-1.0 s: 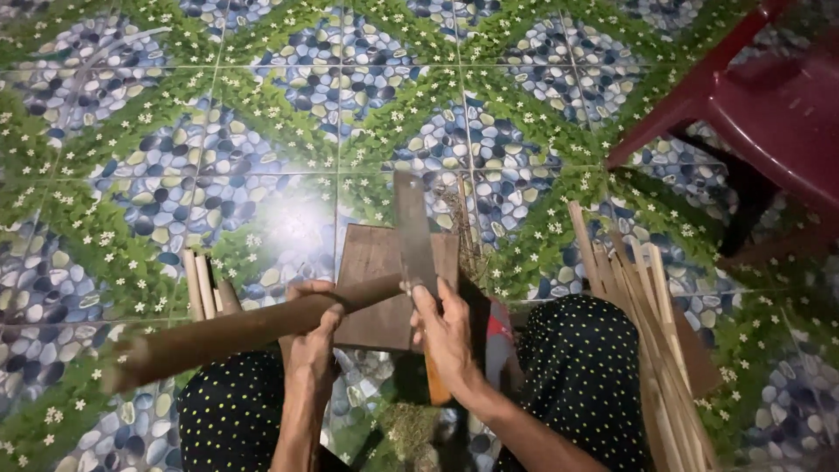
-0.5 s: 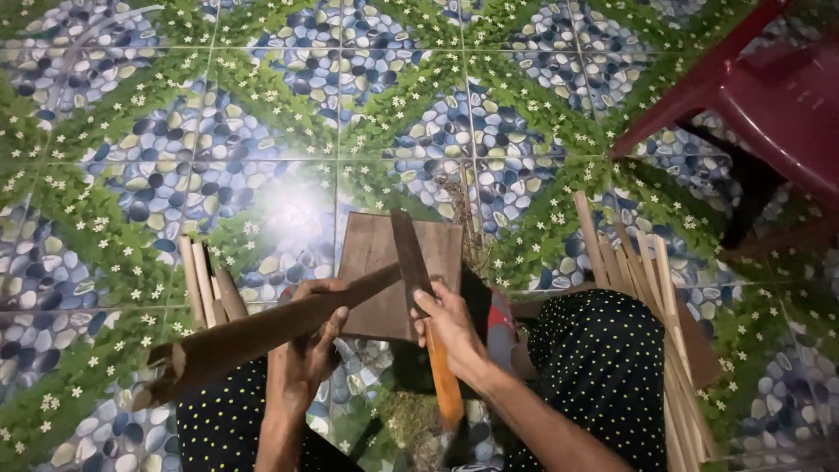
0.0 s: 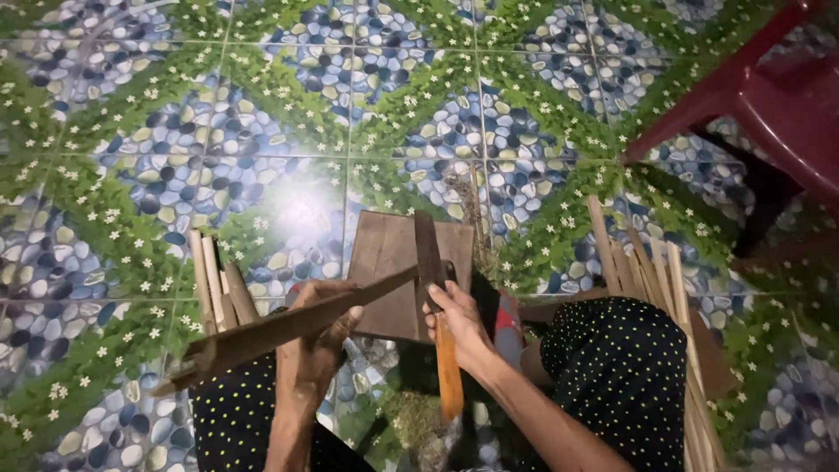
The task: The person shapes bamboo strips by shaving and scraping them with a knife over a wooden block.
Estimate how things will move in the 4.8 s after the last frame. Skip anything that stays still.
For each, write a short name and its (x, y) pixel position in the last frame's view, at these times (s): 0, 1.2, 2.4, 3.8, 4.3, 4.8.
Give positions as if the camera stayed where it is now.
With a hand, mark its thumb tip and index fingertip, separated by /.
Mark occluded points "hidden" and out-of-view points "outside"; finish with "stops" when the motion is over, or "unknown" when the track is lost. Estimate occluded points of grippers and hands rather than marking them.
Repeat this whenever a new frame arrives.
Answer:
long split bamboo piece: (291, 325) (267, 307) (285, 309) (299, 319) stops
knife with orange handle: (438, 309) (429, 326) (433, 318) (448, 309) (428, 313) (421, 323)
left hand: (358, 306)/(353, 292) (330, 309)/(304, 280) (327, 308)/(284, 264) (293, 365)/(329, 304) (330, 320)/(331, 305) (307, 323)/(335, 302)
right hand: (429, 288)/(436, 293) (421, 305)/(426, 306) (426, 300)/(430, 302) (441, 283)/(449, 296) (415, 290)/(424, 299) (407, 297)/(414, 305)

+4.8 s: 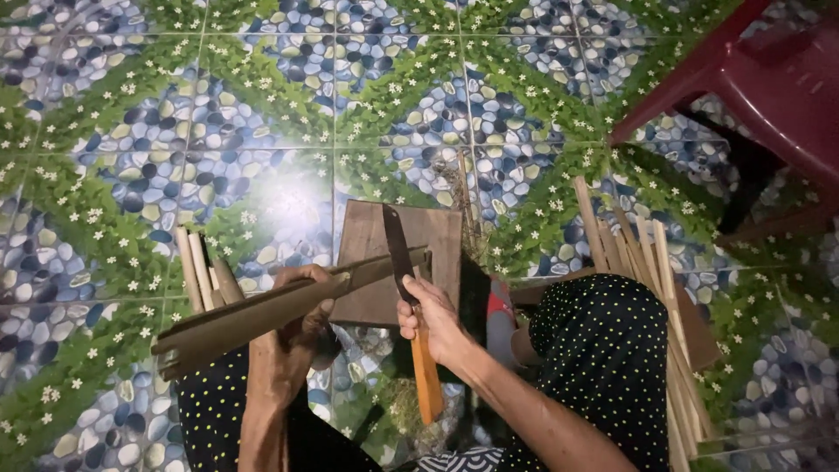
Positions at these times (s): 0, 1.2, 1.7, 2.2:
left hand: (295, 306)/(323, 286) (332, 295)/(323, 278) (327, 295)/(312, 270) (339, 280)/(328, 268)
right hand: (398, 282)/(405, 289) (387, 288)/(393, 294) (390, 289)/(394, 293) (418, 276)/(423, 288)

